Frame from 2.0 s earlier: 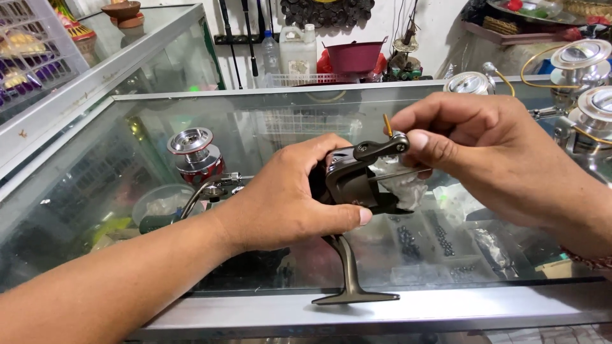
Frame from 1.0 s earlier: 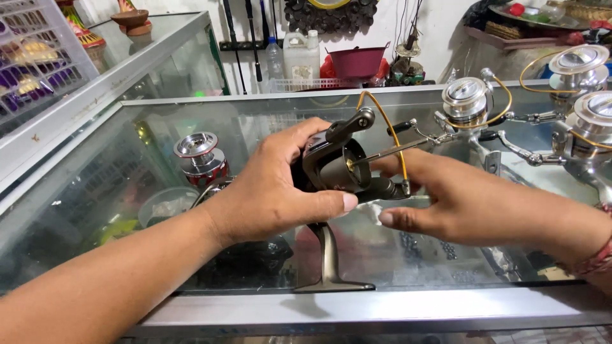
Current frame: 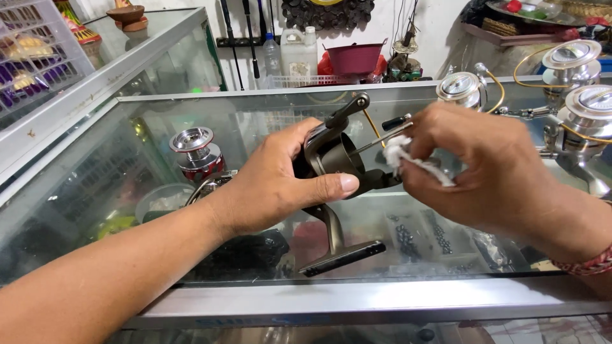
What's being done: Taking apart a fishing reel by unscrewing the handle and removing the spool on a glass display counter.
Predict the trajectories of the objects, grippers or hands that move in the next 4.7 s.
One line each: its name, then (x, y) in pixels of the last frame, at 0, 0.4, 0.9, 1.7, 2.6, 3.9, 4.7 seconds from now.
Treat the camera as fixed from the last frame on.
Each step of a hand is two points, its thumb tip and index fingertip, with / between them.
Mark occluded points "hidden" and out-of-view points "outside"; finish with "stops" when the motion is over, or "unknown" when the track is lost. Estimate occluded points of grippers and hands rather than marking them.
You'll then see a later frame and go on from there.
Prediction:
dark spinning reel body with gold bail: (331, 158) (331, 158) (332, 157) (337, 160) (335, 157) (341, 184) (323, 163)
crumpled white tissue: (405, 156) (380, 176) (387, 190) (368, 186) hidden (402, 147) (388, 170)
left hand: (353, 186)/(349, 150) (353, 182)/(349, 152) (357, 182)/(355, 148) (358, 188)/(348, 160) (356, 184)/(346, 159) (353, 221)/(359, 175) (334, 207)/(349, 163)
right hand: (404, 164)/(420, 168) (404, 172)/(374, 168) (377, 191)/(370, 182) (377, 190)/(378, 185) (380, 189)/(371, 190) (403, 147)/(389, 141) (343, 208)/(327, 190)

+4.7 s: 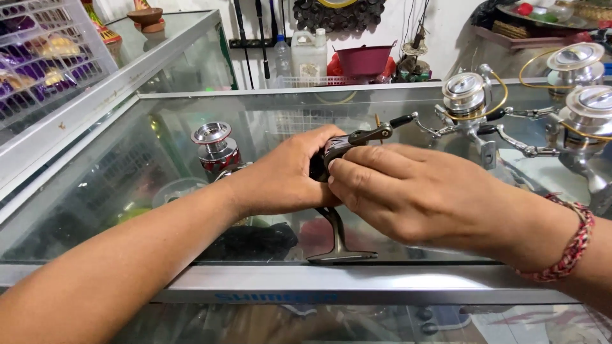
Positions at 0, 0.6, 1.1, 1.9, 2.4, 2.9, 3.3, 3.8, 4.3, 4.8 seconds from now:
dark spinning reel body with gold bail: (333, 158) (342, 164) (340, 169) (269, 85) (192, 50) (165, 47) (187, 51) (209, 62) (223, 81) (307, 154)
crumpled white tissue: (395, 170) (379, 192) (396, 214) (404, 221) stops
left hand: (342, 199)/(357, 159) (344, 197)/(357, 156) (340, 199)/(351, 160) (294, 121)/(290, 68) (217, 65)/(191, 30) (194, 55)/(174, 55) (214, 69)/(193, 45) (233, 88)/(218, 53) (246, 117)/(241, 72) (311, 187)/(329, 134)
right hand: (351, 199)/(336, 181) (394, 176)/(374, 178) (431, 227)/(390, 201) (454, 311)/(420, 284) (254, 160)/(263, 143) (182, 149)/(179, 119) (245, 184)/(230, 187) (257, 192)/(243, 197) (326, 233)/(335, 238) (400, 155)/(384, 150)

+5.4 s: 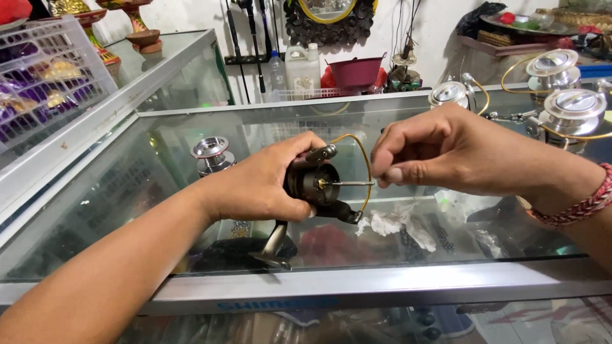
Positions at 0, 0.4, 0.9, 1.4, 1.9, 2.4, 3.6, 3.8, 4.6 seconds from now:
dark spinning reel body with gold bail: (312, 182) (313, 183) (314, 183) (314, 183) (315, 175) (288, 251) stops
small toothed metal washer: (379, 179) (375, 177) (373, 179) (375, 184) (384, 153) (381, 149) hidden hidden (377, 150)
left hand: (310, 211)/(329, 173) (324, 216)/(328, 169) (324, 215)/(324, 175) (325, 215)/(322, 175) (330, 202)/(324, 137) (330, 189)/(323, 99) (419, 143)/(393, 152) (410, 139)/(389, 159) (316, 153)/(311, 116)
right hand: (387, 180)/(372, 183) (384, 179)/(369, 174) (380, 184)/(364, 176) (381, 195)/(362, 185) (387, 164)/(373, 150) (384, 163)/(373, 145) (399, 167)/(386, 167) (398, 176)/(385, 172) (381, 161)/(370, 150)

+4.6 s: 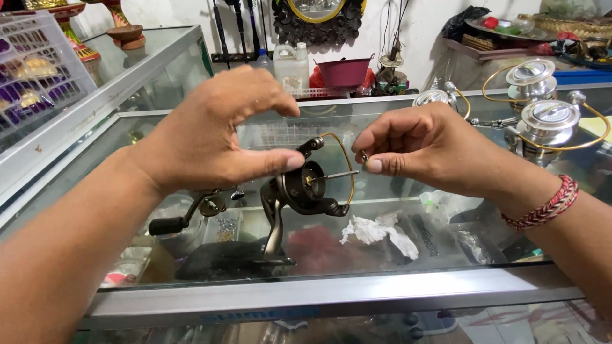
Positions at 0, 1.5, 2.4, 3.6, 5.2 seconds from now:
small toothed metal washer: (362, 157) (362, 167) (336, 174) (325, 184) (325, 184)
left hand: (301, 161)/(296, 124) (306, 194)/(309, 149) (305, 195)/(309, 149) (212, 215)/(227, 200) (197, 202)/(209, 216)
right hand: (367, 168)/(356, 156) (368, 175)/(364, 161) (340, 189)/(338, 168) (357, 174)/(355, 165) unknown

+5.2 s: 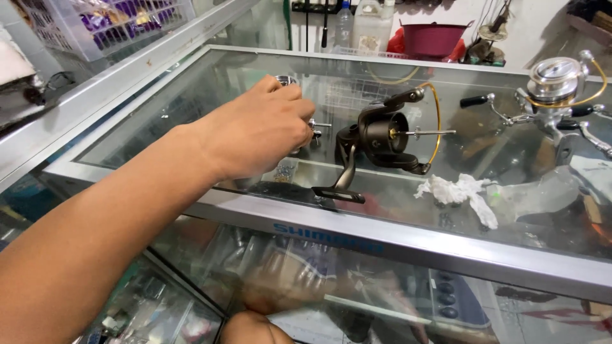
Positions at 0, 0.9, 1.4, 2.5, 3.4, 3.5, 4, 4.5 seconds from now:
left hand: (275, 135)/(282, 151) (280, 136)/(278, 155) (280, 138)/(277, 154) (309, 143)/(295, 154) (308, 136)/(304, 148) (306, 135)/(305, 147) (310, 143)/(305, 156) (306, 140)/(308, 158)

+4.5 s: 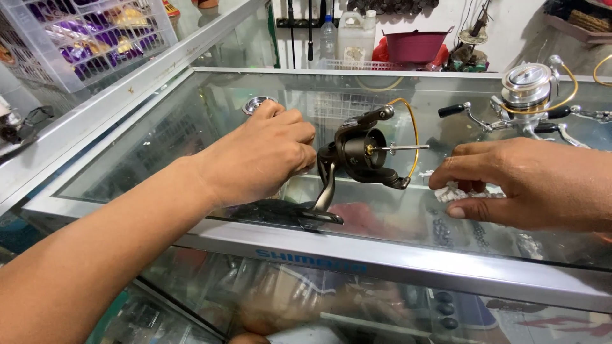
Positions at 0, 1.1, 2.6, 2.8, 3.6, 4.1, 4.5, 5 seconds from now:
left hand: (286, 156)/(289, 173) (304, 170)/(304, 176) (289, 155)/(291, 171) (289, 155)/(292, 170) (287, 148)/(297, 160) (387, 156)/(401, 158) (404, 156)/(428, 143) (411, 149)/(437, 131)
right hand: (451, 210)/(436, 191) (455, 211)/(440, 193) (454, 212)/(438, 190) (455, 210)/(437, 188) (454, 206)/(438, 185) (443, 166)/(439, 144) (438, 169)/(433, 152) (442, 161)/(442, 144)

